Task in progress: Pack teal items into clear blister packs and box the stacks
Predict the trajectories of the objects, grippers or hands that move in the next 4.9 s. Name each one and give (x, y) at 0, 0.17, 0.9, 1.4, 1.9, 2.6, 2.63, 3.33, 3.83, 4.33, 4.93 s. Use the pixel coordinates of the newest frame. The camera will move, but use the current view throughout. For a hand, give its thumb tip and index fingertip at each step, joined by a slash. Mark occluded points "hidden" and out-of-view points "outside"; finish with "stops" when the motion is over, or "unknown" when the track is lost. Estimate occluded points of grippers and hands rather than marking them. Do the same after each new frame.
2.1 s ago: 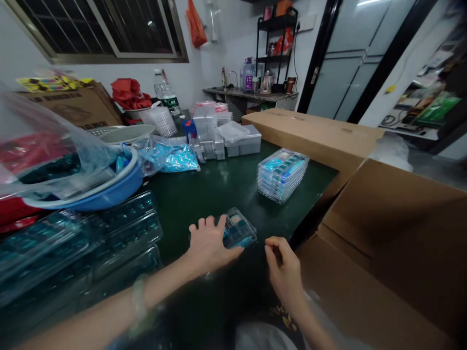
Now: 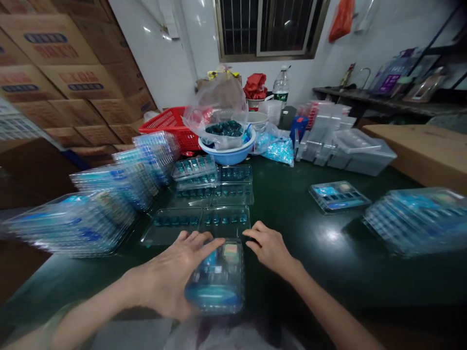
blister tray with blue items: (217, 275) (210, 267) (282, 209) (284, 206) (284, 206) (288, 202) (290, 198) (346, 189) (339, 191) stops
clear lid with teal pieces: (226, 220) (226, 220) (350, 270) (292, 226) (275, 203) (280, 202) (282, 199) (344, 187) (340, 188) stops
blister tray with blue items: hidden hidden (234, 246) (234, 246) (234, 246) (234, 246) (234, 246) (234, 246) (234, 246) (234, 246) (210, 264)
clear lid with teal pieces: (229, 195) (229, 195) (229, 195) (229, 195) (229, 195) (229, 195) (229, 195) (229, 195) (235, 195) (246, 210) (246, 210)
left hand: (200, 310)/(226, 240) (190, 293)/(217, 228) (283, 228)/(296, 191) (270, 211)/(279, 207) (270, 190)/(260, 187) (284, 216)/(292, 189) (285, 212)/(292, 185) (355, 197)/(345, 166) (235, 209)/(237, 210) (253, 249)/(261, 224) (193, 287)/(225, 229)
right hand: (251, 240)/(245, 237) (250, 238)/(250, 243) (403, 349)/(390, 328) (332, 252)/(330, 247) (297, 187)/(296, 191) (315, 211)/(316, 200) (322, 215)/(322, 203) (337, 236)/(336, 228) (240, 310)/(239, 307) (252, 313)/(248, 317) (270, 225)/(266, 225)

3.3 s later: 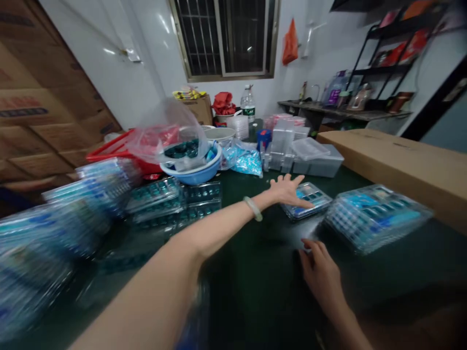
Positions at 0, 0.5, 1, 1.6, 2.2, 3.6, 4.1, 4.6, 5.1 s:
blister tray with blue items: (177, 299) (177, 299) (177, 299) (143, 334) (210, 236) (204, 233) (216, 222) (308, 188) (304, 199)
clear lid with teal pieces: (202, 211) (203, 220) (207, 241) (207, 241) (272, 249) (206, 226) (216, 219) (309, 184) (303, 196)
left hand: (312, 208)/(302, 177) (200, 238)/(203, 239) (208, 293)/(222, 255) outside/(173, 275) (207, 249)/(221, 215) (204, 226)/(204, 207) (218, 233)/(225, 203) (331, 190)/(306, 179) (230, 258)/(236, 217)
right hand: (304, 250)/(303, 241) outside outside (238, 250)/(234, 251) (303, 283)/(298, 284) (225, 207)/(226, 211) (247, 216)/(245, 208) (280, 234)/(274, 230) (277, 245)/(274, 237)

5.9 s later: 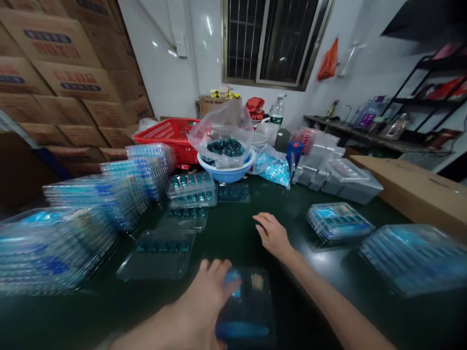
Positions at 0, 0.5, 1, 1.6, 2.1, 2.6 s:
blister tray with blue items: (241, 305) (232, 284) (246, 277) (249, 287) (249, 287) (247, 278)
clear lid with teal pieces: (233, 193) (251, 207) (290, 242) (267, 252) (243, 265) (245, 272)
left hand: (220, 347)/(242, 279) (218, 315)/(233, 262) (242, 292)/(251, 244) (260, 263)/(250, 216) (227, 261)/(222, 254) (246, 295)/(245, 245)
right hand: (260, 226)/(254, 218) (262, 227)/(260, 222) (314, 275)/(307, 275) (314, 312)/(303, 304) (279, 243)/(278, 249) (260, 249)/(262, 249)

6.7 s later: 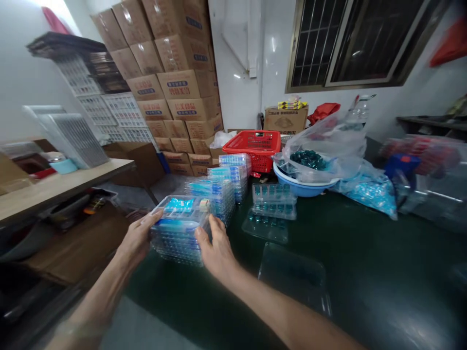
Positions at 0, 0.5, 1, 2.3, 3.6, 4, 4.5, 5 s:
stack of filled blister trays: (181, 233) (184, 239) (190, 246) (309, 269) stops
blister tray with blue items: (182, 211) (184, 218) (190, 224) (329, 247) hidden hidden outside outside
clear lid with teal pieces: (293, 277) (293, 277) (293, 277) (382, 267) outside outside outside outside
left hand: (167, 213)/(170, 214) (169, 218)/(173, 217) (174, 227)/(179, 230) (313, 259)/(319, 222) outside outside outside outside
right hand: (202, 228)/(212, 215) (208, 213)/(217, 210) (217, 228)/(227, 221) (385, 293)/(378, 263) unknown

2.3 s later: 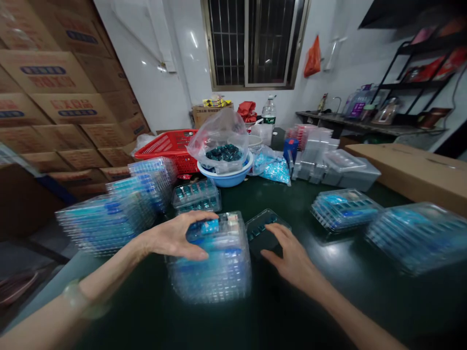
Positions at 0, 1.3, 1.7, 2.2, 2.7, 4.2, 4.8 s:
blister tray with blue items: (210, 236) (348, 342) (348, 342) (332, 339) (310, 298) (345, 205) (345, 205)
clear lid with teal pieces: (264, 231) (319, 294) (315, 314) (314, 323) (301, 290) (345, 201) (345, 201)
blister tray with blue items: hidden hidden hidden hidden hidden (210, 250) (288, 304)
left hand: (203, 252)/(217, 214) (305, 303)/(296, 257) (290, 322)/(292, 287) outside/(313, 326) (296, 322)/(301, 303) (206, 266)/(218, 225) (283, 292)/(279, 256)
right hand: (267, 250)/(265, 229) (390, 305)/(376, 306) (309, 269)/(308, 275) (313, 278)/(310, 283) (323, 347)/(306, 287) (272, 186)/(272, 193) (315, 251)/(308, 256)

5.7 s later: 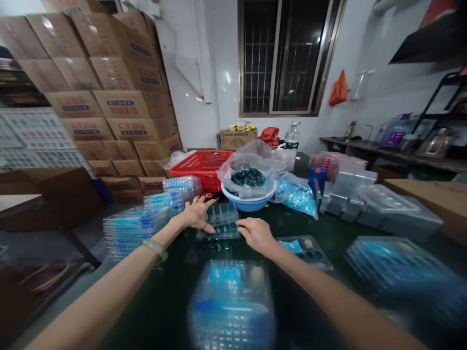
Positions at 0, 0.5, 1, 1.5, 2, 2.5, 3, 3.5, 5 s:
clear lid with teal pieces: (219, 215) (216, 216) (212, 211) (207, 235) (250, 301) outside outside outside outside
left hand: (215, 231)/(218, 200) (215, 223)/(211, 201) (217, 218)/(201, 198) (181, 273)/(187, 207) (209, 285)/(271, 241) outside/(415, 328) outside outside outside
right hand: (241, 228)/(237, 225) (226, 214)/(227, 216) (228, 210)/(227, 213) (232, 288)/(230, 304) outside/(390, 345) outside outside outside outside

